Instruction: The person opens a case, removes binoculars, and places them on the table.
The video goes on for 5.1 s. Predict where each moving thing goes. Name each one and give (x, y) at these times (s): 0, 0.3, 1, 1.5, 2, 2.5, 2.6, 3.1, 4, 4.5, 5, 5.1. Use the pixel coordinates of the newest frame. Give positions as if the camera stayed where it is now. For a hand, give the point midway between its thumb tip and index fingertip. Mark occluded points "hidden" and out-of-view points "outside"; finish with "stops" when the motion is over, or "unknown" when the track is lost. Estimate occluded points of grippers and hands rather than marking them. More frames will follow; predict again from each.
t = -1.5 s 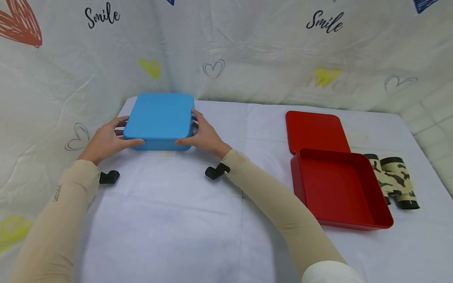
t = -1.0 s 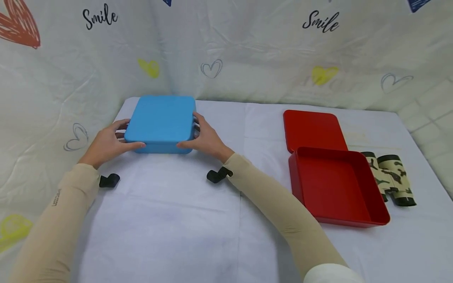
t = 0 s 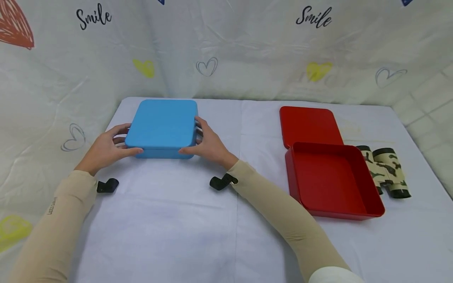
blue box base: (163, 154) (165, 156) (167, 161) (169, 164) (171, 166) (174, 169) (175, 169) (179, 173) (186, 181) (189, 185) stops
blue box lid: (163, 123) (165, 125) (168, 130) (170, 132) (173, 134) (177, 137) (177, 137) (181, 140) (187, 146) (191, 150) stops
left hand: (140, 136) (141, 138) (144, 143) (146, 146) (149, 148) (152, 151) (153, 152) (156, 155) (162, 162) (164, 166) stops
right hand: (193, 132) (195, 135) (198, 140) (201, 143) (204, 145) unknown

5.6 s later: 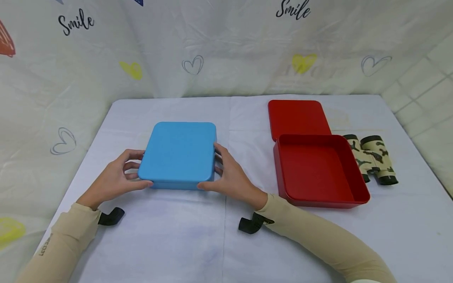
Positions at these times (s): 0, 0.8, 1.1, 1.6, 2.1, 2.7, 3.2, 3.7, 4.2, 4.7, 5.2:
blue box base: (177, 186) (179, 189) (179, 190) (181, 194) (183, 198) stops
blue box lid: (180, 152) (182, 153) (182, 154) (185, 158) (186, 162) stops
left hand: (154, 169) (156, 171) (157, 173) (158, 177) (158, 183) (156, 182) (155, 165) (161, 151) (161, 151) (162, 153) (162, 155)

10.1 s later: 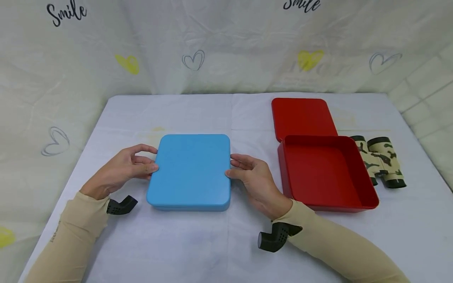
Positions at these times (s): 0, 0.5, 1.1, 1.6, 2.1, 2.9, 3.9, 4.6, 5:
left hand: (163, 161) (163, 160) (163, 159) (163, 160) (165, 160) (166, 157) (166, 154) stops
right hand: (235, 163) (235, 163) (234, 162) (234, 162) (234, 162) (235, 154) (235, 150) stops

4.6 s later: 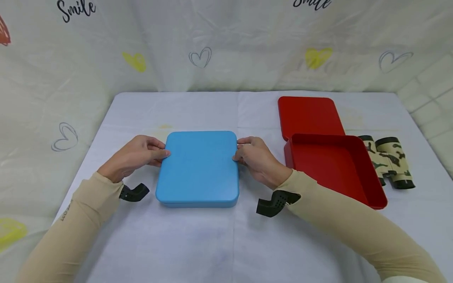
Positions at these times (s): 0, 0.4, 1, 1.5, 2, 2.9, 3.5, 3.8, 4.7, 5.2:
right hand: (241, 149) (241, 149) (242, 148) (243, 150) (243, 150) (243, 152) (242, 153) (242, 155) stops

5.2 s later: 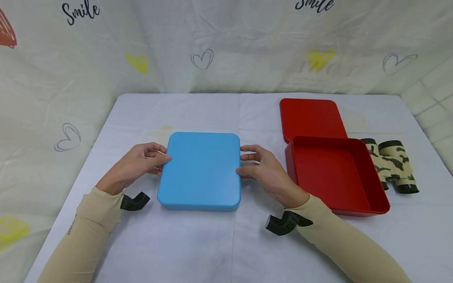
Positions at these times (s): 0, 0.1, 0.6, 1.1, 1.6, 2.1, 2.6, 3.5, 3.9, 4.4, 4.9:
blue box lid: (201, 168) (201, 168) (201, 168) (202, 167) (201, 167) (202, 165) (201, 161) (199, 153) (197, 145) (197, 136) (197, 127)
left hand: (174, 156) (174, 155) (174, 156) (173, 155) (172, 154) (171, 152) (171, 148) (168, 142) (165, 135) (166, 126) (166, 117)
right hand: (245, 159) (246, 159) (246, 159) (247, 157) (247, 156) (248, 154) (247, 151) (244, 144) (243, 135) (242, 126) (241, 115)

